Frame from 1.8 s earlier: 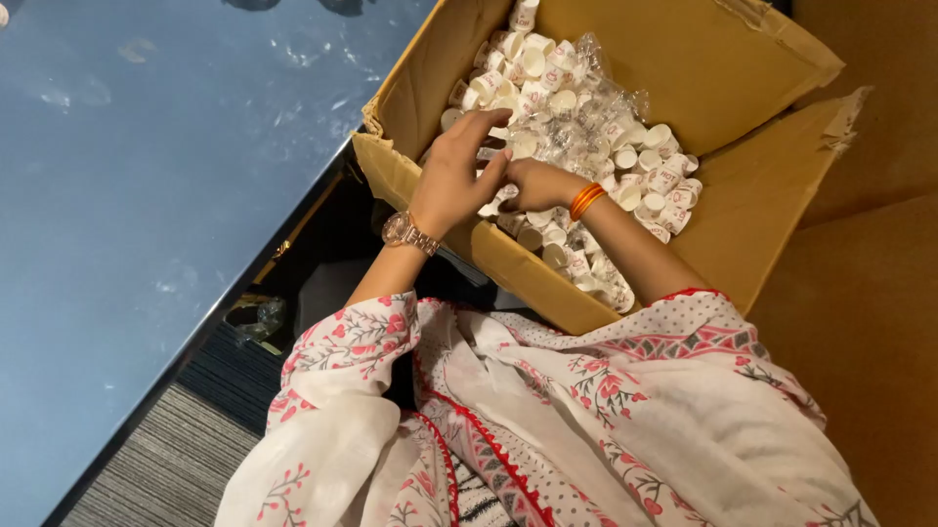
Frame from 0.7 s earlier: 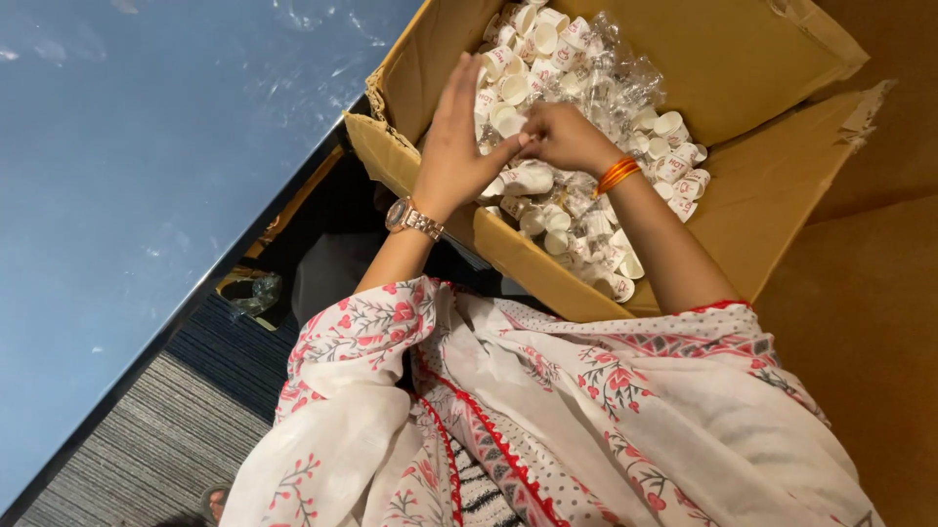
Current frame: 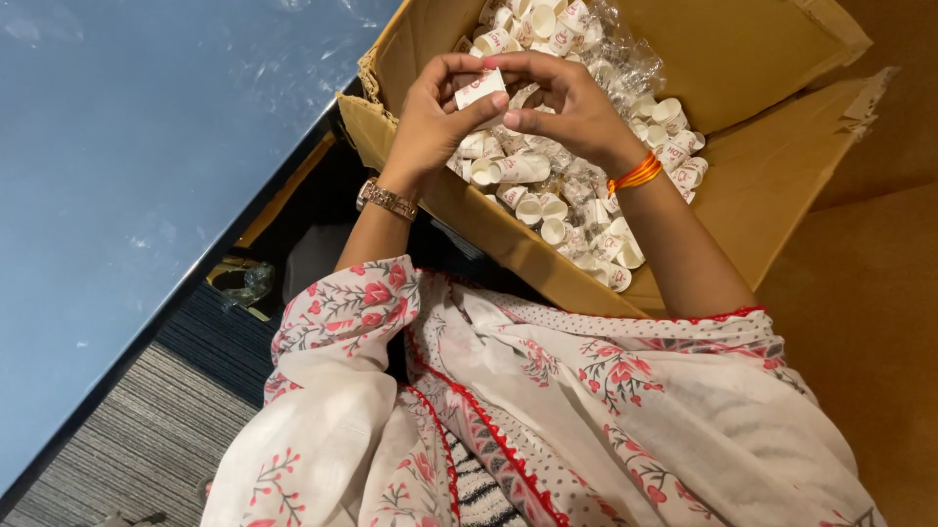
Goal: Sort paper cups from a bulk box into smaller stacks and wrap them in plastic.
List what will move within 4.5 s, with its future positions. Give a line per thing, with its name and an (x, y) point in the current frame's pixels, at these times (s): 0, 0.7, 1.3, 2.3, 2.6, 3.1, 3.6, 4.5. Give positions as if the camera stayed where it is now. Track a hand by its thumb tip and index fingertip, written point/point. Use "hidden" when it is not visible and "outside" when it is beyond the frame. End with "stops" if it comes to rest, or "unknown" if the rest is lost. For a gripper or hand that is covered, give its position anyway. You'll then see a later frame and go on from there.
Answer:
stack of white paper cups: (481, 92) (471, 102) (464, 103) (477, 111) (475, 111) (471, 93) (425, 81) (144, 140)
white paper cup with red print: hidden hidden (523, 85) (493, 107) (491, 105) hidden hidden hidden
left hand: (499, 98)/(485, 65) (497, 115)/(492, 86) (493, 113)/(486, 83) (506, 113)/(498, 104) (510, 112)/(503, 104) (505, 95)/(489, 84) (460, 77)/(452, 58) (208, 138)/(131, 102)
right hand: (504, 124)/(491, 59) (523, 208)/(515, 202) (538, 97)/(535, 94) (505, 142)/(491, 86) (506, 141)/(497, 85) (445, 246)/(457, 229) (377, 461)/(363, 449) (353, 414)/(349, 404)

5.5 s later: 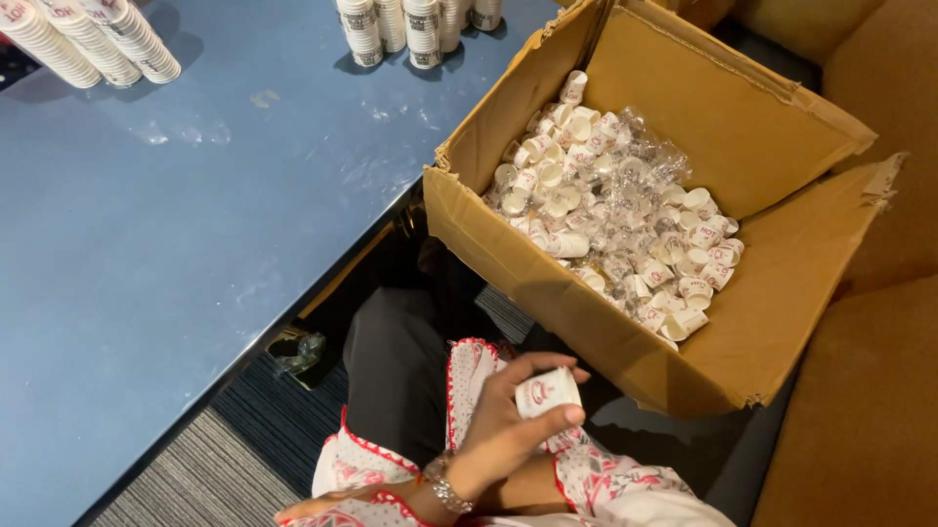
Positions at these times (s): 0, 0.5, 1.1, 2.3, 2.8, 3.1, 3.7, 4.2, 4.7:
stack of white paper cups: (548, 394) (565, 417) (559, 423) (549, 223) stops
left hand: (574, 411)/(569, 365) (593, 440)/(592, 394) (587, 444)/(580, 393) (569, 241)/(560, 197) (573, 234)/(559, 197) (571, 232)/(557, 197) (561, 214)/(561, 198) (569, 224)/(556, 208) (571, 230)/(558, 208)
right hand: (355, 504)/(339, 488) outside/(302, 501) (394, 436)/(369, 416) (576, 219)/(560, 205) (582, 214)/(564, 203) (580, 215)/(567, 202) (569, 236)/(564, 196) (567, 240)/(564, 201) (565, 244)/(563, 201)

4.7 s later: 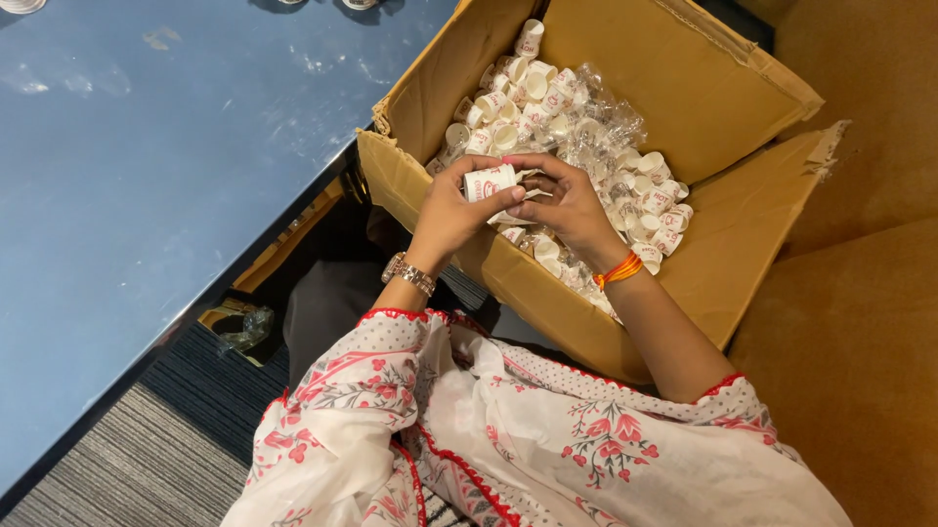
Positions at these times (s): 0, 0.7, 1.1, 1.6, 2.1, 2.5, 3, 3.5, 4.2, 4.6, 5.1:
stack of white paper cups: (490, 184) (490, 184) (489, 184) (444, 182) (431, 179) (446, 183) (474, 207) (480, 216) (476, 226) (472, 226) (486, 187)
short stack of paper cups: (511, 207) (511, 207) (511, 207) (511, 207) (519, 182) (526, 161) (519, 196) (507, 210) (503, 217) (496, 216) (512, 173)
left hand: (518, 195)/(503, 172) (518, 195)/(503, 170) (517, 195)/(502, 170) (471, 185)/(463, 158) (457, 182)/(448, 155) (477, 193)/(462, 159) (497, 225)/(481, 190) (502, 234)/(485, 192) (496, 243)/(486, 201) (489, 240)/(481, 200) (507, 200)/(493, 163)
right hand: (512, 211)/(508, 164) (512, 211)/(507, 162) (511, 212)/(505, 163) (504, 189)/(494, 178) (506, 229)/(495, 209) (521, 197)/(519, 136) (502, 232)/(509, 176) (507, 242)/(501, 196) (502, 252)/(495, 201) (499, 251)/(491, 198) (509, 211)/(506, 153)

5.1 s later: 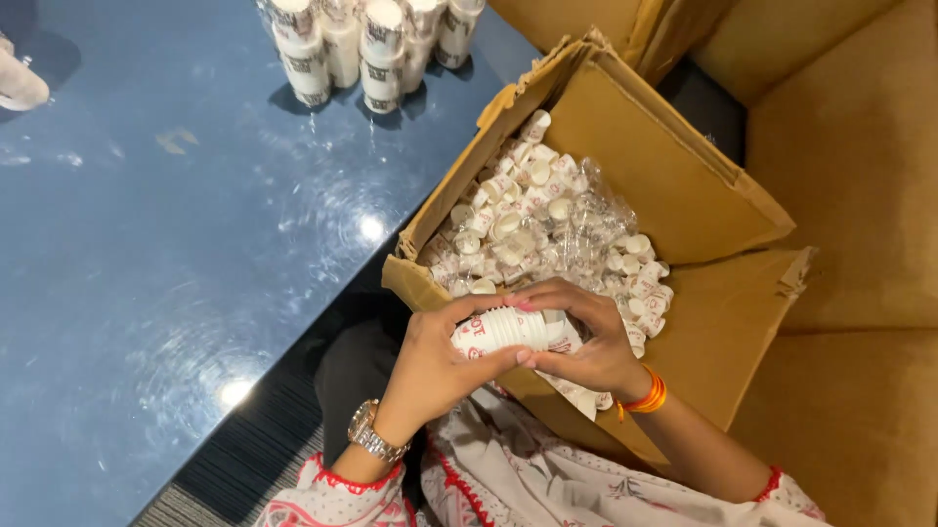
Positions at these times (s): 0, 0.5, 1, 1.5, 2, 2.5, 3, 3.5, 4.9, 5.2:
stack of white paper cups: (498, 332) (485, 347) (470, 347) (462, 347) (456, 353) (451, 356) (488, 357) (384, 331) (345, 341) (346, 349)
short stack of paper cups: (528, 329) (517, 338) (499, 336) (490, 337) (489, 340) (491, 346) (506, 349) hidden hidden hidden
left hand: (520, 352)/(505, 302) (505, 366)/(488, 316) (490, 365)/(475, 319) (498, 365)/(473, 317) (482, 372)/(463, 321) (484, 368)/(464, 320) (510, 377)/(491, 324) (411, 339)/(392, 291) (365, 354)/(347, 315) (357, 351)/(340, 308)
right hand: (521, 357)/(520, 301) (510, 371)/(504, 319) (499, 375)/(489, 317) (494, 371)/(482, 321) (493, 372)/(483, 326) (489, 377)/(481, 333) (527, 365)/(516, 313) (456, 222)/(424, 216) (398, 332)/(363, 286) (387, 341)/(355, 293)

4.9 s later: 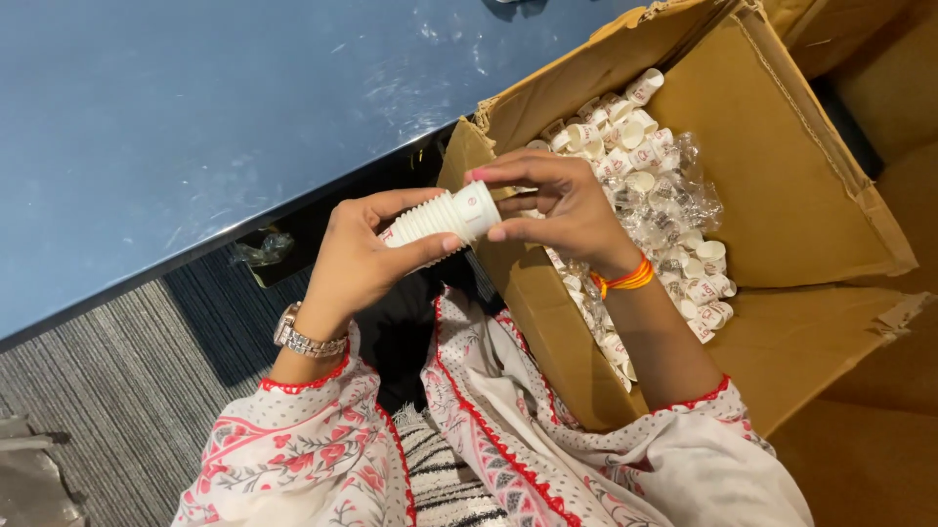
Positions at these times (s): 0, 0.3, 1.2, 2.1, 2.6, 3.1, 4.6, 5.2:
stack of white paper cups: (437, 222) (435, 231) (437, 208) (451, 212) (441, 219) (427, 216) (447, 228) (419, 207)
white paper cup with red print: hidden hidden hidden (514, 189) (493, 204) hidden hidden hidden
left hand: (451, 243)/(443, 200) (446, 236)/(439, 190) (446, 239)/(434, 179) (448, 245)/(437, 187) (444, 250)/(438, 196) (426, 247)/(418, 192) (439, 254)/(438, 206) (408, 232)/(404, 185)
right hand: (492, 233)/(477, 172) (478, 239)/(463, 178) (524, 282)/(520, 265) (534, 199)/(522, 158) (506, 208)/(493, 166) (532, 239)/(519, 219) (539, 224)/(537, 198) (565, 162)/(556, 109)

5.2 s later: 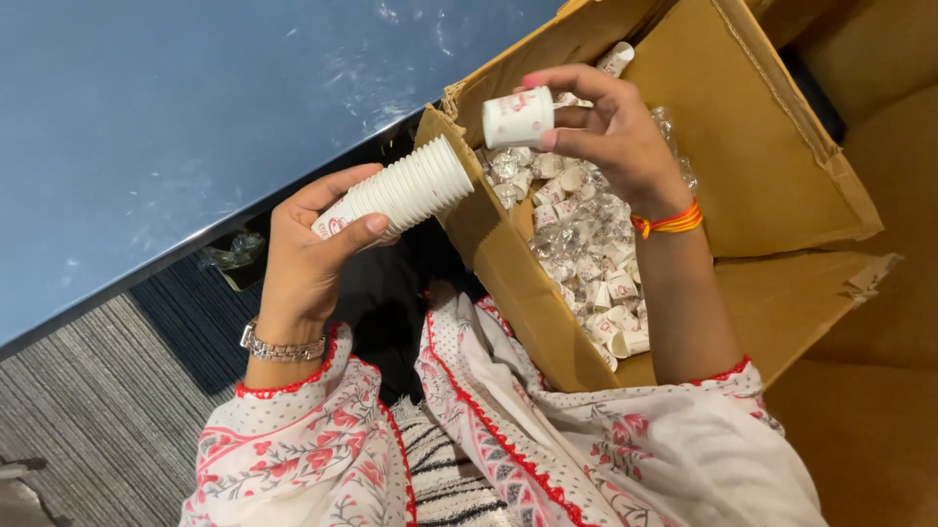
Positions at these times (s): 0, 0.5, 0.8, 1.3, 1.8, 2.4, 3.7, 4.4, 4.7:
stack of white paper cups: (394, 195) (225, 181) (186, 150) (211, 158) (211, 138) stops
white paper cup with red print: (517, 119) (312, 153) hidden hidden hidden hidden hidden hidden hidden
white paper cup with red print: hidden hidden hidden hidden hidden hidden (525, 190) (230, 167) (175, 95)
clear plastic wrap: hidden hidden hidden hidden hidden (516, 174) hidden (575, 92) (597, 26)
left hand: (384, 222)/(378, 173) (205, 213)/(132, 175) (207, 164)/(121, 118) (251, 170)/(166, 128) (438, 205)/(421, 172) (527, 248)/(520, 237) (560, 214)/(524, 129) (303, 163)/(217, 143) (233, 99)/(163, 74)
right hand: (542, 141)/(530, 85) (334, 187)/(288, 124) (243, 218)/(215, 152) (291, 206)/(262, 145) (561, 157)/(556, 137) (514, 224)/(511, 198) (543, 192)/(550, 146) (577, 105)/(579, 79) (596, 37)/(604, 5)

